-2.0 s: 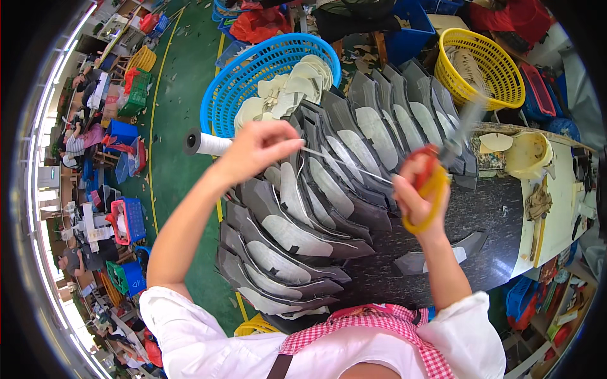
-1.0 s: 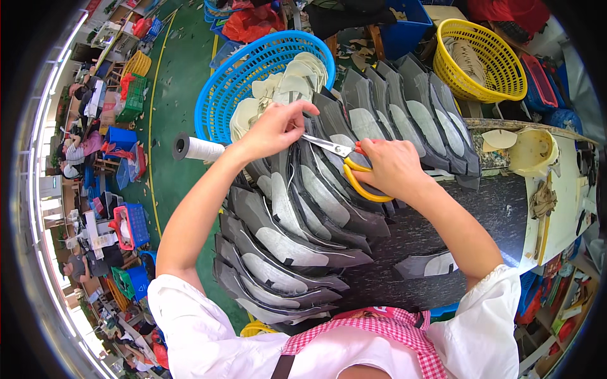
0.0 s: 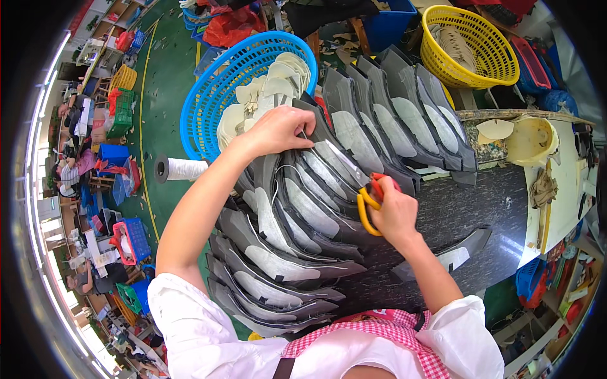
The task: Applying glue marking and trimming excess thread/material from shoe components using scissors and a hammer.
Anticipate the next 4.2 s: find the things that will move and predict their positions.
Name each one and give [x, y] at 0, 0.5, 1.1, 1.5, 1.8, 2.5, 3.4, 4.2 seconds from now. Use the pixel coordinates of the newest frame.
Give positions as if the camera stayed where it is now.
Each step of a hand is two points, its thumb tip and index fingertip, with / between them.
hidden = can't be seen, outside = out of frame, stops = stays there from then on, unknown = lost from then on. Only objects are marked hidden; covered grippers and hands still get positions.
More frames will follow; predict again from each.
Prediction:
scissors with red and yellow handles: [366, 188] [337, 136] [361, 119] [457, 159] [385, 180] [360, 128] [422, 132] [409, 172]
white string from spool: [315, 152] [297, 126] [308, 137] [355, 143] [342, 153] [314, 116] [355, 151] [351, 109]
left hand: [307, 147]/[303, 137] [294, 125]/[302, 111] [303, 140]/[306, 107] [306, 120]/[300, 118] [326, 141]/[319, 133] [310, 119]/[322, 103] [340, 144]/[352, 127] [350, 98]/[342, 89]
right hand: [371, 196]/[378, 188] [346, 152]/[364, 132] [333, 134]/[340, 145] [413, 169]/[427, 167] [379, 189]/[392, 183] [367, 143]/[381, 124] [376, 151]/[391, 137] [407, 181]/[419, 170]

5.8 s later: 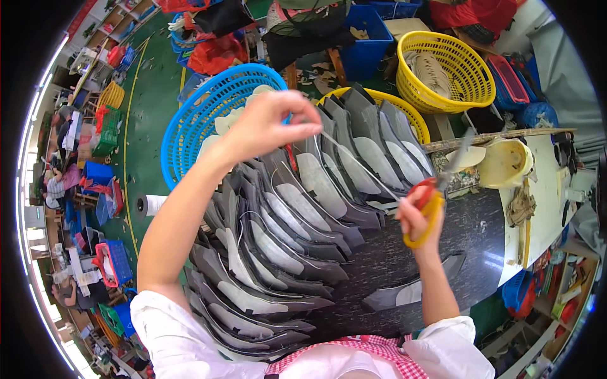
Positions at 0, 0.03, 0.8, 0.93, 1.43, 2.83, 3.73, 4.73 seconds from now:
scissors with red and yellow handles: [433, 189] [426, 191] [391, 165] [377, 146] [396, 157] [396, 146] [418, 188] [426, 142]
white string from spool: [358, 163] [359, 162] [333, 138] [338, 130] [351, 187] [333, 119] [358, 138] [369, 113]
left hand: [316, 137]/[313, 133] [321, 124]/[318, 119] [331, 131]/[339, 115] [336, 128]/[346, 116] [346, 188]/[357, 159] [330, 121]/[336, 99] [352, 131]/[342, 118] [361, 111]/[370, 94]
right hand: [400, 201]/[411, 200] [395, 203]/[405, 202] [391, 182]/[405, 160] [382, 163]/[396, 143] [360, 185]/[371, 174] [395, 160]/[407, 147] [405, 196]/[422, 189] [424, 151]/[437, 133]

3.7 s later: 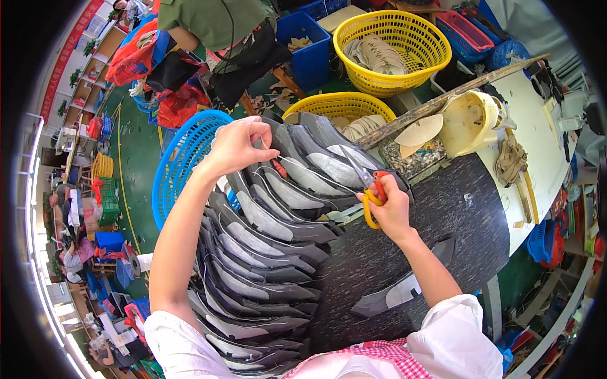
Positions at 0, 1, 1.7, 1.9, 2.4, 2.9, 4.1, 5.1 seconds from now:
scissors with red and yellow handles: [371, 184] [350, 137] [322, 261] [318, 260] [407, 221] [445, 237] [440, 134] [281, 320]
white string from spool: [282, 159] [286, 130] [151, 323] [183, 318] [185, 319] [200, 338] [213, 351] [233, 338]
stack of gray shoe pieces: [249, 322] [249, 322] [249, 322] [242, 302] [249, 238] [264, 221] stops
left hand: [274, 155]/[260, 147] [277, 132]/[280, 111] [181, 356]/[177, 349] [218, 357]/[215, 351] [213, 351]/[211, 344] [218, 367]/[215, 361] [218, 365]/[211, 359] [206, 340]/[204, 342]
right hand: [359, 196]/[376, 184] [353, 147]/[357, 123] [309, 281]/[320, 259] [305, 287]/[317, 267] [342, 247]/[362, 193] [427, 229]/[440, 219] [434, 148]/[436, 141] [270, 329]/[279, 321]

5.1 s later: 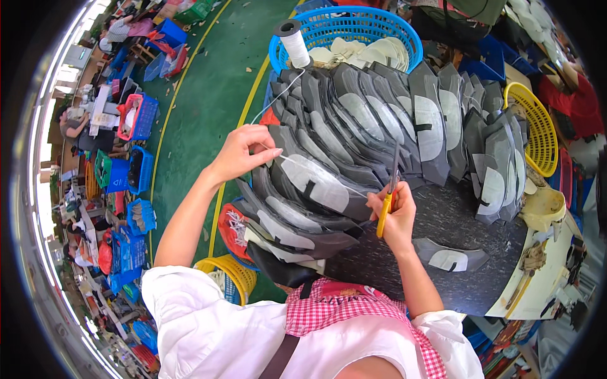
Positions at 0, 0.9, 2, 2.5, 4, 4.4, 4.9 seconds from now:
scissors with red and yellow handles: [391, 194] [334, 145] [365, 222] [358, 219] [346, 224] [314, 196] [335, 179]
white string from spool: [318, 174] [286, 124] [298, 205] [287, 184] [275, 199] [257, 176] [297, 198]
left hand: [277, 153]/[267, 154] [283, 121]/[292, 109] [263, 195]/[261, 192] [282, 179]/[279, 168] [267, 195]/[260, 192] [253, 176]/[261, 163] [291, 197]/[302, 167]
right hand: [369, 195]/[383, 195] [343, 161]/[353, 141] [353, 225]/[364, 225] [358, 230]/[368, 217] [336, 235]/[350, 223] [319, 208]/[328, 181] [308, 203]/[320, 190]

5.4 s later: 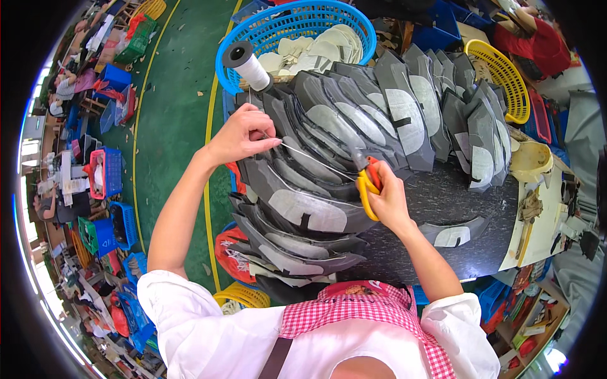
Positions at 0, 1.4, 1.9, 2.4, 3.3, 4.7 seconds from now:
scissors with red and yellow handles: [365, 175] [443, 149] [363, 147] [349, 120] [392, 137] [394, 95]
white string from spool: [313, 160] [337, 136] [313, 118] [297, 100] [350, 158] [354, 110]
left hand: [276, 145]/[265, 142] [290, 113]/[287, 116] [303, 115]/[294, 103] [292, 96]/[299, 81] [349, 163]/[368, 132] [355, 108]/[363, 82]
right hand: [361, 184]/[371, 175] [392, 163]/[407, 161] [364, 159]/[371, 142] [348, 136]/[366, 119] [355, 165]/[367, 151] [368, 107]/[372, 105]

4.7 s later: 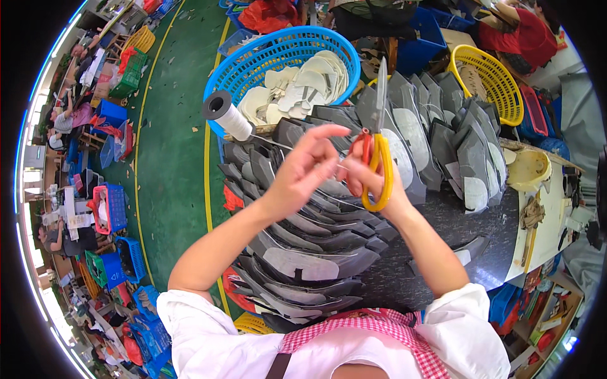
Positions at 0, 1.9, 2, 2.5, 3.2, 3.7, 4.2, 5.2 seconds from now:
scissors with red and yellow handles: [377, 142] [367, 221] [373, 218] [527, 190] [442, 184] [459, 155] [347, 189] [433, 203]
white string from spool: [337, 165] [251, 245] [252, 240] [247, 244] [261, 214] [251, 202] [253, 207] hidden
stack of gray shoe pieces: [302, 256] [301, 261] [301, 281] [477, 172] [432, 203] [450, 196] [480, 188] [480, 188]
left hand: [337, 164]/[343, 133] [285, 287]/[294, 275] [287, 286]/[296, 274] [271, 280]/[279, 270] [315, 215]/[328, 196] [317, 187]/[332, 163] [317, 223]/[334, 209] [369, 220]/[390, 199]
right hand: [350, 160]/[356, 154] [346, 247]/[365, 223] [341, 254]/[363, 221] [508, 193]/[522, 177] [433, 196]/[453, 183] [452, 164]/[467, 153] [349, 196]/[357, 180] [432, 212]/[443, 202]

